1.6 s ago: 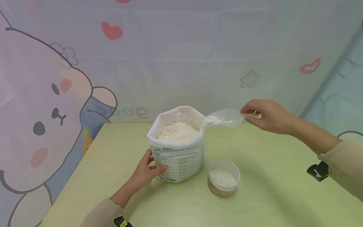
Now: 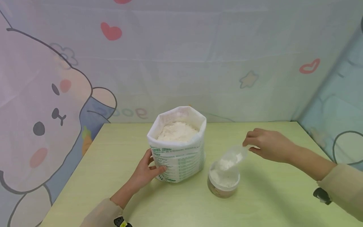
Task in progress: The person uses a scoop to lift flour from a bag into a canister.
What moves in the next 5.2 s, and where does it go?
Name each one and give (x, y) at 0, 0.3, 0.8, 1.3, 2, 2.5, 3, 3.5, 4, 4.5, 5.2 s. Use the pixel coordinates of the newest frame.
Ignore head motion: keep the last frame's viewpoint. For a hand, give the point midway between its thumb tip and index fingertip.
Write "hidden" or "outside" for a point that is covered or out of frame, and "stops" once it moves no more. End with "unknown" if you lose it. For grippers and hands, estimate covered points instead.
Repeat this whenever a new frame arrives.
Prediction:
translucent plastic scoop: (233, 160) (232, 160) (230, 162) (229, 164) (229, 165) (227, 165) (228, 163) (230, 162) (230, 161) (232, 159) (233, 155)
right hand: (243, 146) (241, 145) (240, 142) (237, 145) (237, 147) (233, 147) (236, 146) (237, 145) (239, 144) (243, 144) (247, 152)

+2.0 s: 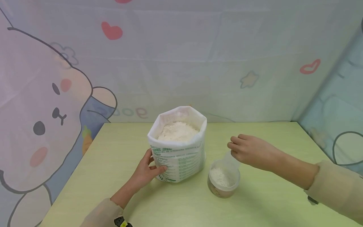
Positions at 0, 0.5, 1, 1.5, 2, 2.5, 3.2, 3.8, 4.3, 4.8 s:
translucent plastic scoop: (229, 165) (227, 165) (228, 163) (230, 162) (230, 161) (232, 159) (233, 155) (242, 143) (248, 147) (250, 149)
right hand: (237, 147) (233, 147) (236, 146) (237, 145) (239, 144) (244, 144) (247, 152) (254, 150) (257, 154) (258, 157)

